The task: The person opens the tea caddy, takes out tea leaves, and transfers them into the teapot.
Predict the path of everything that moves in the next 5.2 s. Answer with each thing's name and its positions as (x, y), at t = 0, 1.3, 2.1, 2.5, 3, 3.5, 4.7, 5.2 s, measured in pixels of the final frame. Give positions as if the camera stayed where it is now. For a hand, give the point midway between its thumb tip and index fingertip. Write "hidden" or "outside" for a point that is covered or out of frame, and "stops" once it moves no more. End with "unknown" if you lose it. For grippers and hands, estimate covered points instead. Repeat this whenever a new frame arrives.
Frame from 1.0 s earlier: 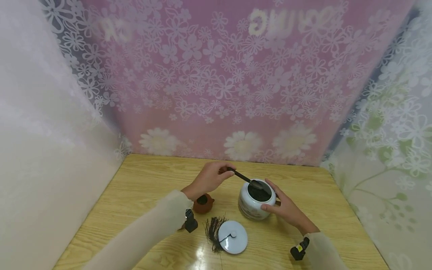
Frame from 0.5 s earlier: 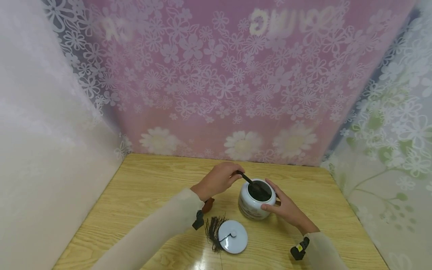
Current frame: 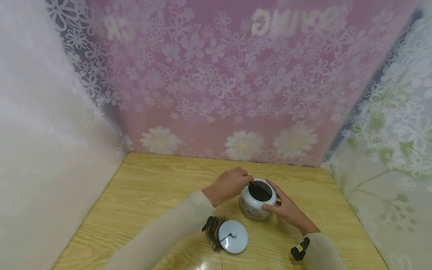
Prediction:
dark wooden tea scoop: (255, 185) (247, 186) (242, 183) (230, 178) (208, 181) (195, 184) (188, 193) (189, 193)
left hand: (254, 184) (248, 183) (236, 177) (224, 174) (203, 176) (190, 180) (184, 189) (187, 187)

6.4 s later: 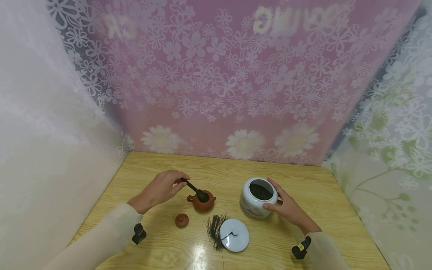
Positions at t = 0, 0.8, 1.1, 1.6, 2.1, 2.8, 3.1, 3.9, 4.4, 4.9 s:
dark wooden tea scoop: (193, 187) (186, 189) (180, 185) (169, 179) (163, 179) (159, 183) (160, 186) stops
left hand: (193, 183) (181, 185) (175, 183) (163, 178) (158, 180) (154, 186) (155, 190) (155, 194) (155, 190) (164, 187)
right hand: (270, 190) (270, 190) (270, 190) (270, 191) (270, 191) (270, 190) (270, 190) (270, 190) (272, 185) (258, 172)

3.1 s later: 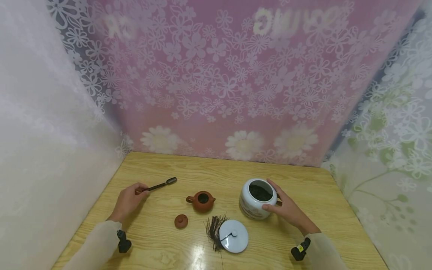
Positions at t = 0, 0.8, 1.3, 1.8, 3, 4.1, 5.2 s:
small brown clay teapot lid: (181, 221) (181, 221) (181, 221) (181, 221) (181, 221) (183, 217) (202, 196)
left hand: (154, 190) (154, 195) (154, 191) (164, 188) (187, 216) (189, 215) (208, 194)
right hand: (269, 191) (270, 191) (271, 186) (258, 173) (212, 194) (209, 198) (209, 198)

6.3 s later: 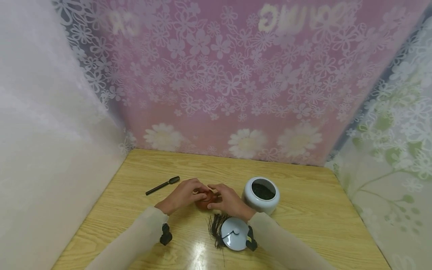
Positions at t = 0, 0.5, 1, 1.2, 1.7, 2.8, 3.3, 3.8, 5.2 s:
white tea caddy lid with tassel: (235, 234) (235, 234) (235, 234) (235, 234) (235, 234) (236, 233) (240, 203) (249, 185) (265, 185)
left hand: (212, 194) (218, 188) (235, 200) (240, 207) (246, 221) (244, 231) (247, 203) (256, 185) (273, 184)
right hand: (212, 194) (220, 180) (249, 168) (259, 170) (273, 178) (271, 190) stops

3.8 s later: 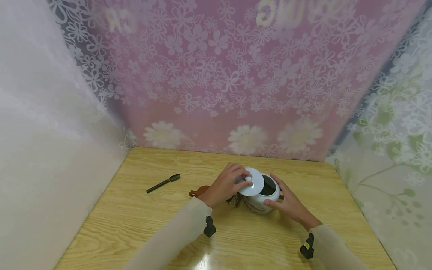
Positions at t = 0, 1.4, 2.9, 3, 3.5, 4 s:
white tea caddy lid with tassel: (249, 181) (265, 182) stops
left hand: (256, 181) (273, 180) stops

